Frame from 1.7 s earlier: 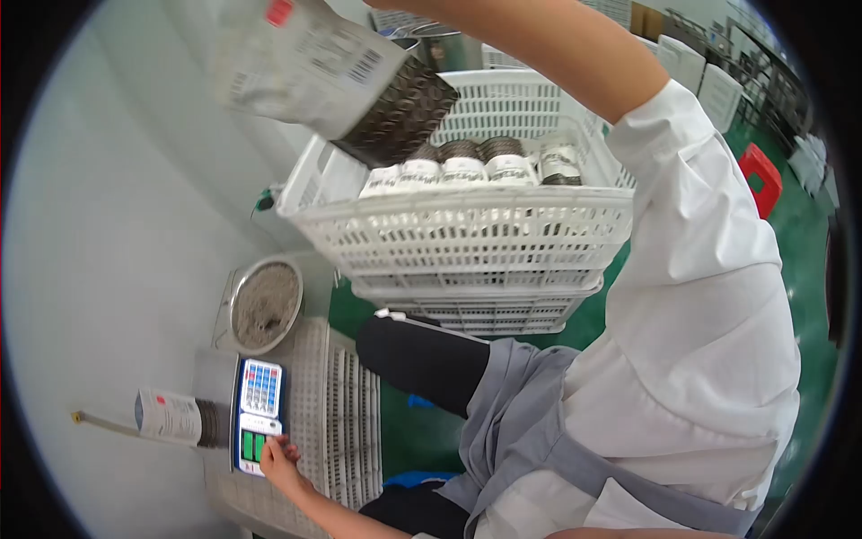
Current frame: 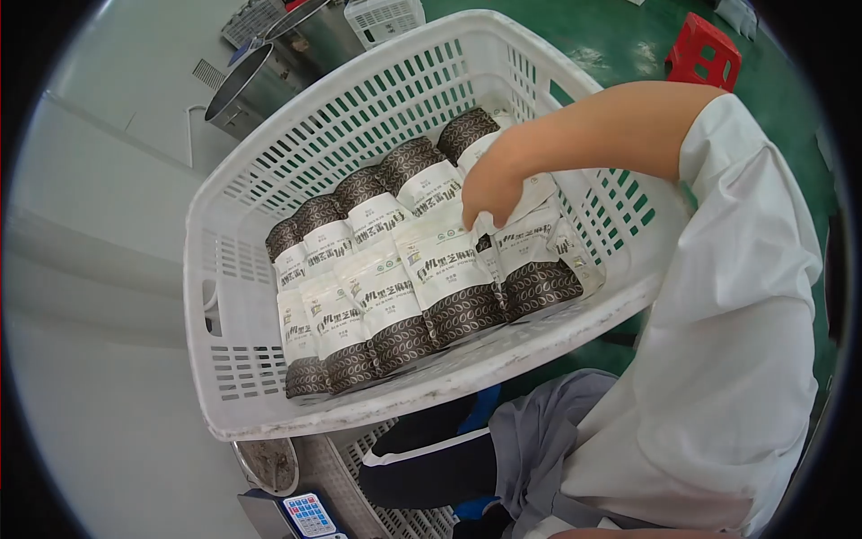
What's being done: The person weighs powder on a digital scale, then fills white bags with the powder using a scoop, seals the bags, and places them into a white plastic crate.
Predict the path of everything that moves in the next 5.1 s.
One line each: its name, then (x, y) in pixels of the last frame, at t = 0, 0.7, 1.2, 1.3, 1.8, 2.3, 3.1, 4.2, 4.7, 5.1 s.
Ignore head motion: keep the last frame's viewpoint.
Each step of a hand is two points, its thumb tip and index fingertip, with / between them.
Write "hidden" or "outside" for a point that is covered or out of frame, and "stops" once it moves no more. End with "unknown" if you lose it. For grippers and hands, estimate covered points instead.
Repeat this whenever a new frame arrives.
white pouch with dark patterned base: (488, 156) (470, 168) (470, 168) (470, 168) (470, 168) (470, 168) (470, 168) hidden hidden hidden
small metal scoop: hidden hidden hidden hidden hidden hidden hidden (268, 483) (248, 463) (263, 450)
left hand: outside/(375, 537) (364, 533)/(371, 531) outside/(372, 538) outside outside outside outside outside stops
right hand: (496, 238)/(457, 238) (510, 297)/(456, 306) unknown

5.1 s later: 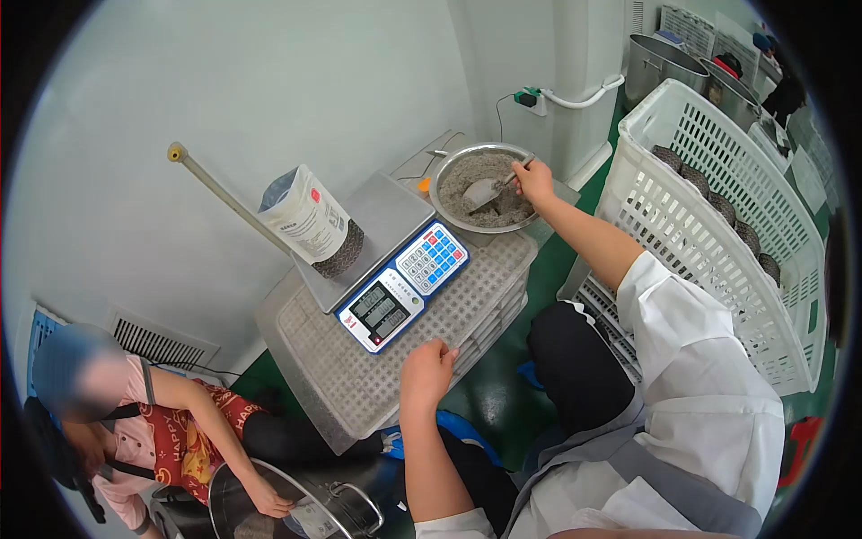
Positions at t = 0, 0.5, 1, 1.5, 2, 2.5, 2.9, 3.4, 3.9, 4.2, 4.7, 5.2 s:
white pouch with dark patterned base: (311, 222) (311, 222) (311, 222) (311, 222) (311, 222) (317, 226) (393, 313) (417, 350) (412, 353) (422, 363) (381, 352) (389, 366)
small metal scoop: (488, 190) (407, 125) (266, 159) (402, 116) (490, 205) stops
left hand: (454, 352)/(443, 358) (459, 353)/(448, 358) (454, 349)/(443, 354) (443, 347)/(433, 352) (448, 348)/(438, 354) (415, 343)/(403, 344) (347, 350)/(345, 338) (376, 366)/(385, 358) (373, 372)/(382, 365) (384, 370)/(391, 364) (345, 370)/(354, 370) (353, 371)/(362, 369)
right hand: (510, 164)/(512, 175) (454, 97)/(455, 108) (245, 131)/(261, 131) (388, 89)/(406, 92) (461, 179)/(441, 176) (307, 211)/(293, 209) (375, 310)/(373, 306) (418, 428)/(395, 416) (392, 313)/(385, 302) (409, 372)/(408, 354) (426, 318)/(448, 323) (400, 385)/(409, 364)

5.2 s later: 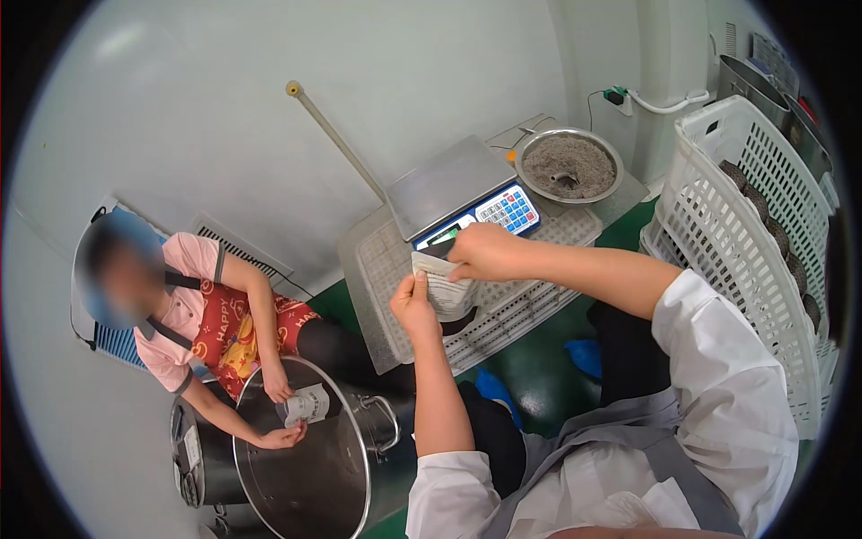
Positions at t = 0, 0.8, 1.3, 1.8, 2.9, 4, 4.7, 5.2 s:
white pouch with dark patterned base: (450, 288) (455, 266) (463, 266) (470, 261) (480, 268) (481, 269) (484, 283) (474, 283)
left hand: (420, 271)/(427, 273) (419, 264)/(429, 263) (425, 261)/(430, 256) (445, 251)/(442, 243) (466, 254)/(458, 248) (450, 258)/(451, 256) (451, 273)/(446, 277) (434, 283)/(430, 284)
right hand: (457, 283)/(468, 270) (454, 237)/(468, 192) (468, 233)/(465, 236) (480, 220)/(475, 224) (478, 247)/(476, 243) (484, 248)/(484, 242) (484, 272)/(494, 261) (485, 247)/(489, 240)

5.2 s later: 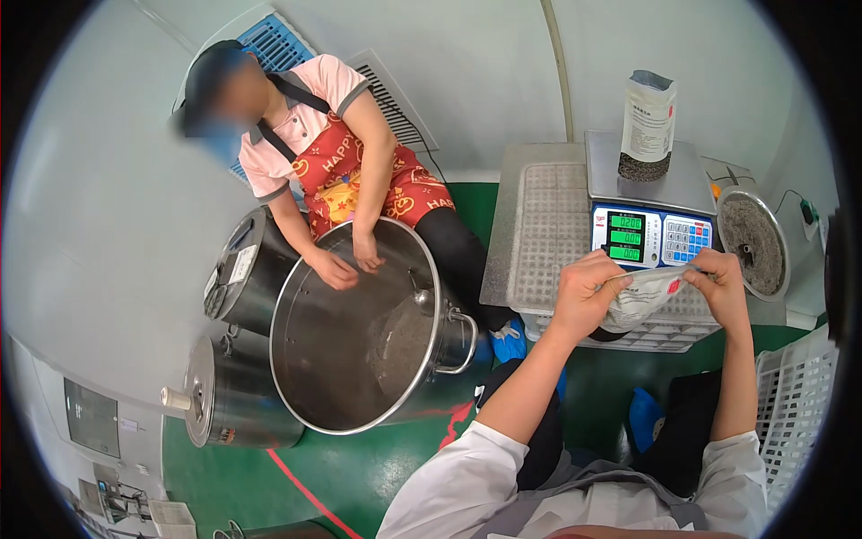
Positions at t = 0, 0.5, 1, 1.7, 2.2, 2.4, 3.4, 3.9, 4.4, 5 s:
white pouch with dark patterned base: (640, 296) (616, 348) (653, 311) (651, 296) (655, 284) (633, 286) (624, 297) (658, 326) hidden hidden
left hand: (627, 282)/(622, 279) (649, 323)/(632, 316) (636, 319)/(618, 316) (628, 277)/(614, 282) (634, 262)/(641, 256) (619, 250)/(630, 251) (618, 267)/(622, 268) (646, 304)/(634, 300) unknown
right hand: (683, 281)/(689, 276) (650, 310)/(661, 312) (696, 267)/(704, 275) (713, 248)/(712, 263) (713, 247)/(710, 262) (698, 258)/(699, 272) (675, 280)/(685, 287) (683, 275)/(699, 285) unknown

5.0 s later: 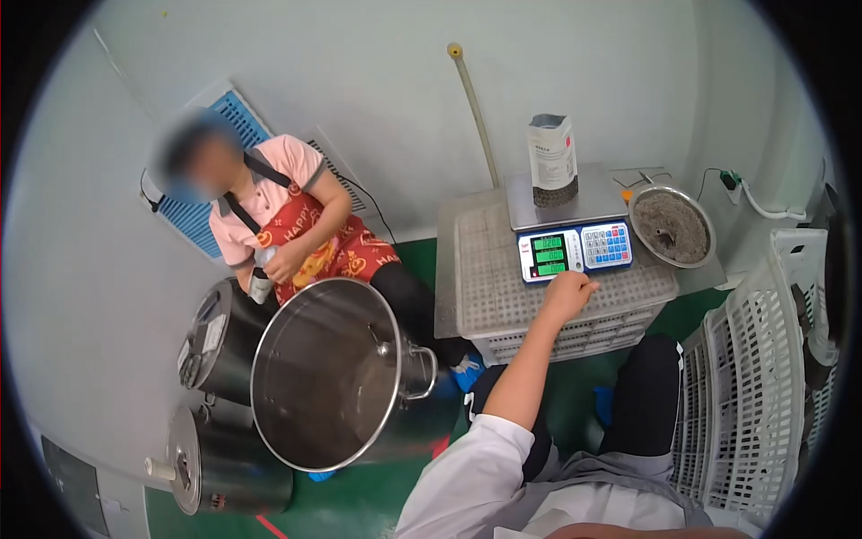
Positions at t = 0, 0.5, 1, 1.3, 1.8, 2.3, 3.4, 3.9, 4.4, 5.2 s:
white pouch with dark patterned base: hidden (821, 316) hidden (812, 312) (806, 307) (802, 302) hidden hidden hidden hidden
white pouch with dark patterned base: (552, 160) (552, 160) (552, 160) (552, 160) (552, 160) (552, 160) (552, 162) (547, 284) (529, 284) (531, 304)
left hand: (596, 285)/(582, 300) (595, 287)/(584, 299) (594, 292)/(583, 304) (593, 292)/(584, 302) (599, 295)/(590, 305) (594, 304)/(583, 306) (570, 275)/(562, 279) (510, 251)/(520, 250) (507, 265)/(508, 270) (510, 256)/(515, 263)

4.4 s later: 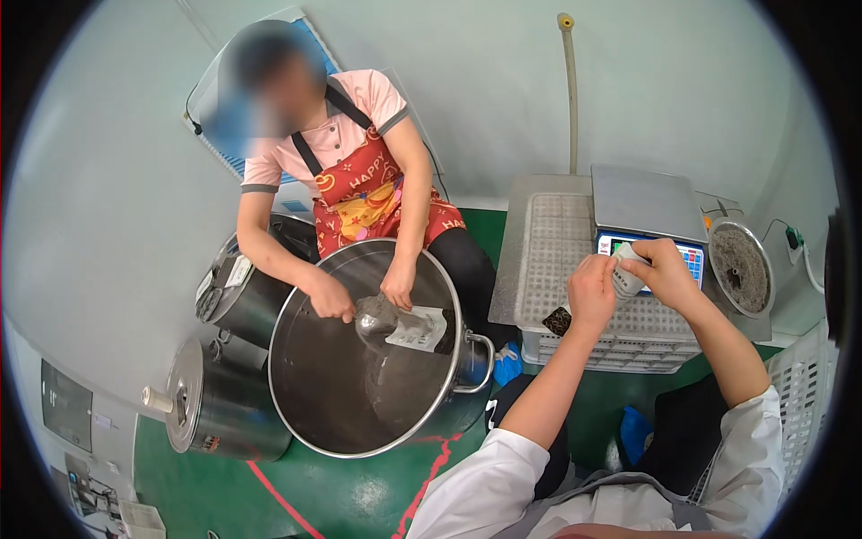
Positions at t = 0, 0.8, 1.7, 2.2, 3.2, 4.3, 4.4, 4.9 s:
white pouch with dark patterned base: (613, 286) (611, 308) (611, 273) (621, 294) (620, 262) (637, 282) (637, 282) (631, 303)
left hand: (609, 260)/(608, 266) (614, 251)/(616, 260) (599, 216)/(601, 226) (628, 256)/(622, 262) (591, 217)/(591, 227) (635, 258)/(636, 253) (632, 259)/(634, 255) (643, 290)/(639, 279)
right hand: (623, 267)/(640, 267) (629, 281)/(645, 280) (636, 229)/(624, 204) (641, 266)/(644, 267) (708, 218)/(697, 220) (675, 262)/(669, 264) (672, 263)/(667, 264) (657, 285)/(655, 279)

